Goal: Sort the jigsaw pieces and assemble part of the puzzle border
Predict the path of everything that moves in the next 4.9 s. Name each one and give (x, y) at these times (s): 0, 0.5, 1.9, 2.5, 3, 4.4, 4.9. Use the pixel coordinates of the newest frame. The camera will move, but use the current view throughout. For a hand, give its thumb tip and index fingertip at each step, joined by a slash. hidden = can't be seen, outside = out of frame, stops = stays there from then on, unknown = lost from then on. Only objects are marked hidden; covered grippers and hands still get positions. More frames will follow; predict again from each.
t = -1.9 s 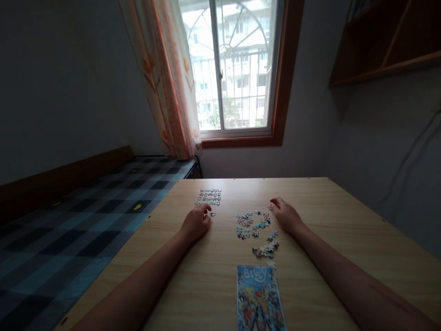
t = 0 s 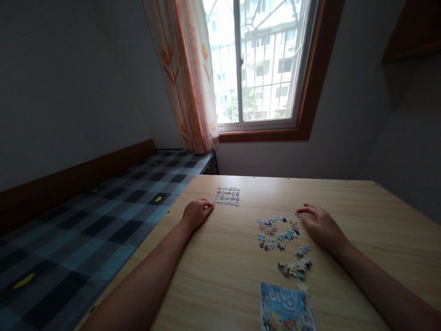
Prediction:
small multicolored jigsaw piece: hidden hidden (239, 217) (221, 213) (218, 209) (218, 209) (221, 205)
left hand: (213, 207)/(214, 208) (210, 203)/(211, 202) (210, 199)/(212, 201) (223, 214)/(224, 214) (219, 210)/(220, 209) (215, 209)/(221, 207) (211, 204)/(218, 198)
right hand: (303, 215)/(297, 214) (307, 217)/(298, 214) (243, 218)/(238, 215) (293, 200)/(287, 186) (319, 211)/(320, 193) (318, 212)/(311, 200) (304, 215)/(300, 214)

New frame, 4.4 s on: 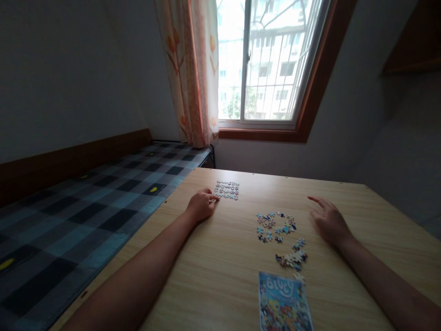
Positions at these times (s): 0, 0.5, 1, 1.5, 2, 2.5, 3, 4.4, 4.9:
pinkish-purple jigsaw piece: hidden hidden (294, 248) (287, 246) (262, 261) (263, 260) (238, 224) (225, 202) (225, 200)
left hand: (213, 201)/(219, 199) (210, 195)/(217, 190) (210, 194)/(216, 192) (208, 194)/(215, 192) (212, 196)/(219, 197) (263, 262)/(257, 263) (236, 223)/(237, 228) (231, 211)/(226, 203) (232, 211)/(225, 201)
right hand: (313, 209)/(308, 197) (302, 209)/(297, 209) (302, 258)/(293, 251) (288, 248)/(289, 250) (290, 219)/(280, 219) (309, 208)/(301, 209) (309, 208)/(302, 209) (305, 211)/(298, 212) (305, 211)/(298, 212)

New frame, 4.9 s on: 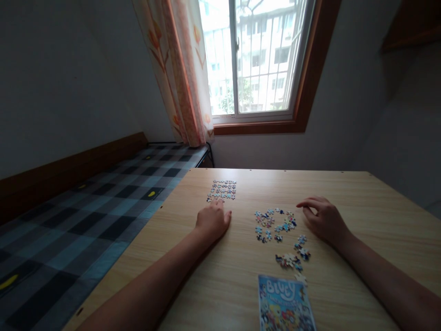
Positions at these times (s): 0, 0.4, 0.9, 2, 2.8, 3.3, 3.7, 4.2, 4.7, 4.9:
blue and white jigsaw piece: hidden hidden hidden hidden hidden hidden (289, 253) (282, 240) hidden hidden
left hand: (229, 212)/(222, 203) (228, 212)/(222, 204) (224, 211)/(217, 201) (226, 212)/(221, 201) (227, 212)/(222, 201) (243, 227)/(234, 231) stops
right hand: (305, 207)/(298, 209) (305, 208)/(298, 209) (305, 208)/(299, 209) (304, 208)/(298, 209) (305, 207)/(298, 209) (292, 212)/(285, 213) (293, 260)/(287, 260) (290, 245)/(282, 245) (287, 261)/(276, 253) (289, 260)/(278, 259)

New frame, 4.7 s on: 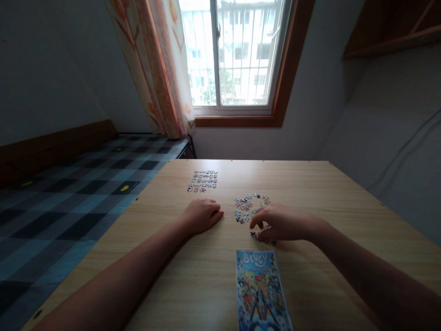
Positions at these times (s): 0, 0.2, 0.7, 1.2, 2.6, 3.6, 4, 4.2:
reddish patterned jigsaw piece: (253, 234) (253, 234) (254, 234) (242, 227) stops
right hand: (261, 238)/(252, 233) (263, 237)/(253, 237) (254, 235)/(255, 237) (262, 229)/(257, 228) (292, 242)/(287, 240) (290, 222)/(281, 224) (281, 226)/(281, 224) (281, 229)/(280, 227)

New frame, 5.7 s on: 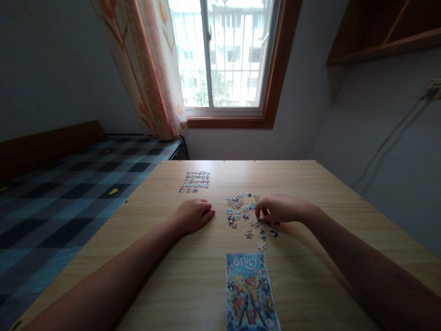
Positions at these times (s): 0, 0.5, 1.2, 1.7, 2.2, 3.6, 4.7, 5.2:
teal and dark blue jigsaw piece: hidden (261, 217) (239, 247) (240, 247) (232, 244) (210, 209) (204, 193) (203, 193)
left hand: (214, 211)/(205, 217) (213, 212)/(205, 218) (214, 212)/(205, 218) (229, 230)/(226, 234) (230, 245)/(231, 248) (203, 215)/(204, 219) (209, 205)/(202, 198) (208, 203)/(204, 199)
right hand: (265, 221)/(257, 220) (268, 220)/(261, 221) (242, 244)/(236, 244) (274, 186)/(270, 185) (271, 188)/(265, 187) stops

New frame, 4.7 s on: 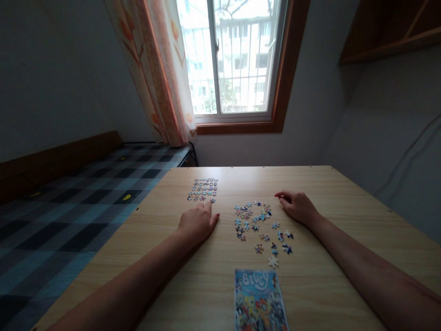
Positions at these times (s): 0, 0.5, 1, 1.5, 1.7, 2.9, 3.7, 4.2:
left hand: (217, 213)/(210, 205) (216, 211)/(212, 207) (216, 210)/(210, 201) (215, 209)/(209, 204) (216, 209)/(210, 206) (215, 208)/(211, 201) (233, 227)/(240, 216) (231, 225)/(238, 214)
right hand: (281, 200)/(275, 198) (281, 200)/(275, 198) (281, 200)/(275, 198) (280, 200)/(275, 198) (280, 200)/(275, 198) (280, 200)/(274, 198) (268, 206)/(261, 198) (268, 202)/(261, 195)

